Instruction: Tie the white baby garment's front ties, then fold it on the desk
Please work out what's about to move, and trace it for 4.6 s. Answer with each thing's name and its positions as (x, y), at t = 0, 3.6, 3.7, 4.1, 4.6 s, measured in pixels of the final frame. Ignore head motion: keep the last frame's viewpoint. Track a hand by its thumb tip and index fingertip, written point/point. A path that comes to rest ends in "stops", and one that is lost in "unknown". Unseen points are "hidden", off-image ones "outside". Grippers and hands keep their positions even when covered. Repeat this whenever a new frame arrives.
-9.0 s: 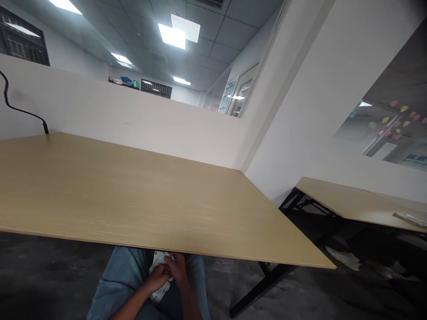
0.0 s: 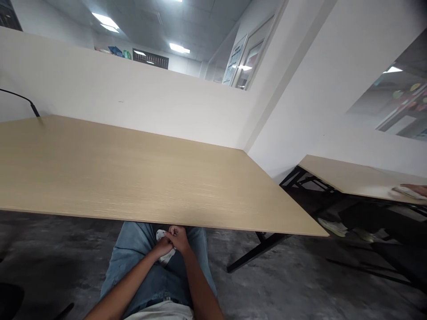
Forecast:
white printed baby garment: (165, 247) (165, 246) (164, 246) (162, 252) (155, 267)
right hand: (166, 233)/(172, 236) (167, 229)/(173, 234) (167, 230)/(172, 234) (199, 244)/(201, 255) (192, 267)/(191, 260)

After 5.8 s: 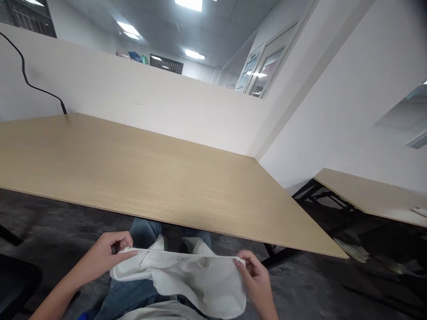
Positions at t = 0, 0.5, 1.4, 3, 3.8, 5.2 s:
white printed baby garment: (181, 276) (184, 259) (191, 190) (199, 185) stops
left hand: (136, 249)/(125, 253) (130, 214)/(126, 225) (165, 163)/(164, 165) (177, 167)/(176, 168) (184, 167)/(187, 170) (174, 168)/(169, 166)
right hand: (232, 257)/(233, 261) (257, 248)/(260, 246) (225, 178)/(226, 181) (221, 167)/(217, 168) (210, 181)/(208, 181) (218, 182)/(224, 186)

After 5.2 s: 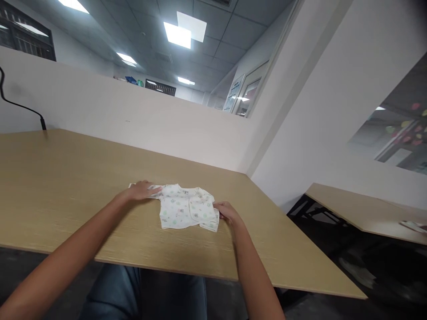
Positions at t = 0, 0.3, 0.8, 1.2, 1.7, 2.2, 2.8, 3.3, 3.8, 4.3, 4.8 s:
white printed baby garment: (186, 208) (187, 204) (182, 203) (184, 204) (184, 205) (184, 208) (183, 207) (178, 202) (181, 204) (179, 203) (177, 204)
left hand: (160, 191)/(155, 187) (157, 190)/(151, 183) (153, 188)/(150, 181) (152, 190)/(151, 185) (155, 190)/(154, 189) (153, 191)/(155, 186) (150, 190)/(154, 182) (153, 188)/(155, 183) stops
right hand: (210, 207)/(216, 211) (215, 201)/(220, 206) (209, 212)/(216, 213) (217, 209)/(218, 207) (224, 205)/(223, 203) (225, 201)/(223, 197) (218, 202)/(219, 197) (182, 213)/(183, 220) (190, 222)/(188, 220) (186, 219)/(177, 212) (178, 223)/(178, 224)

